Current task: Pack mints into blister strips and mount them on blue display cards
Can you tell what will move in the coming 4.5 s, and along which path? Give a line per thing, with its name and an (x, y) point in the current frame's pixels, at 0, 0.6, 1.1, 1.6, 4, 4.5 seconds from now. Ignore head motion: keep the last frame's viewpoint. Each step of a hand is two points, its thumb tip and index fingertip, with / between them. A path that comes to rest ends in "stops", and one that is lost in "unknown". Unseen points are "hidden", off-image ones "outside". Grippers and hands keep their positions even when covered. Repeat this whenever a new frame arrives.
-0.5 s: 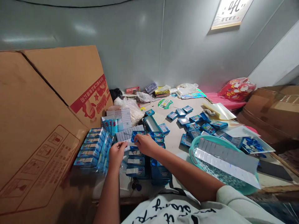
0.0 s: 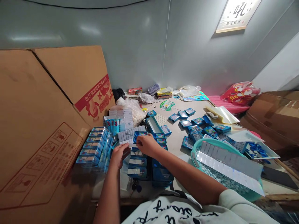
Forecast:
holographic sticker sheet: (229, 167) (229, 167) (226, 163) (219, 160) (263, 168) (253, 175)
left hand: (129, 144)/(128, 145) (119, 157)/(116, 156) (177, 175)/(173, 170) (223, 162)/(225, 159) (234, 165)/(234, 154) (245, 183)/(230, 159)
right hand: (139, 144)/(138, 145) (181, 137)/(179, 139) (225, 151)/(225, 142) (226, 172)/(222, 172) (252, 161)/(241, 165) (244, 166)/(233, 160)

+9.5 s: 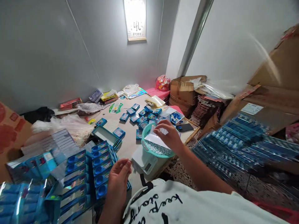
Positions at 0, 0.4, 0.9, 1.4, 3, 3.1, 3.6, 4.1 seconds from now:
holographic sticker sheet: (156, 138) (167, 136) (169, 134) (163, 142) stops
small holographic sticker: hidden hidden hidden (141, 123) (35, 181) (26, 193) (50, 181) (63, 173)
left hand: (130, 161)/(128, 159) (158, 133)/(156, 136) (161, 127)/(156, 126) (146, 128)/(143, 130) (45, 174)/(46, 170) (37, 177)/(37, 176) (44, 171)/(50, 170) unknown
right hand: (154, 130)/(155, 130) (182, 118)/(182, 119) (190, 106)/(186, 109) (154, 111)/(154, 118) (58, 166)/(31, 168) (58, 164)/(37, 164) (48, 173)/(56, 174) (72, 163)/(67, 165)

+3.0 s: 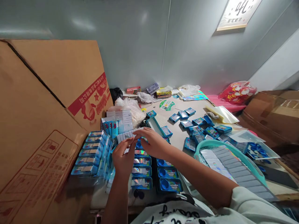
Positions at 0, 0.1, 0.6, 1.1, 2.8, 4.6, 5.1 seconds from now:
holographic sticker sheet: (234, 172) (234, 172) (234, 172) (234, 172) (253, 164) outside outside
small holographic sticker: (131, 144) (127, 149) (133, 147) (135, 144) hidden hidden hidden
right hand: (144, 141)/(132, 133) (144, 139)/(135, 132) (136, 142)/(137, 144) (142, 140)/(138, 140) (268, 162)/(255, 153) outside outside

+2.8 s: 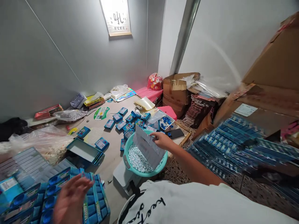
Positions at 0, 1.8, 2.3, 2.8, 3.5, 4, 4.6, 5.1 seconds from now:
holographic sticker sheet: (149, 147) outside outside outside (147, 159) stops
small holographic sticker: hidden (113, 164) (126, 172) (131, 173) (143, 150) (106, 189) (82, 214) outside
right hand: (154, 140)/(150, 136) (132, 175)/(116, 162) (132, 178)/(127, 177) (135, 171)/(137, 167) (141, 150)/(142, 149) (117, 183)/(112, 187) (102, 184)/(93, 186) (15, 222)/(16, 218)

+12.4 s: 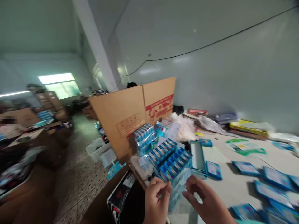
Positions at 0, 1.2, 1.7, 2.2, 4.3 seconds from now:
clear plastic bag: (178, 189) (153, 175) (139, 179) (143, 179) (161, 190)
left hand: (169, 187)/(172, 186) (136, 174)/(135, 166) (144, 174)/(142, 173) (143, 182)/(147, 183) (155, 186)/(157, 183)

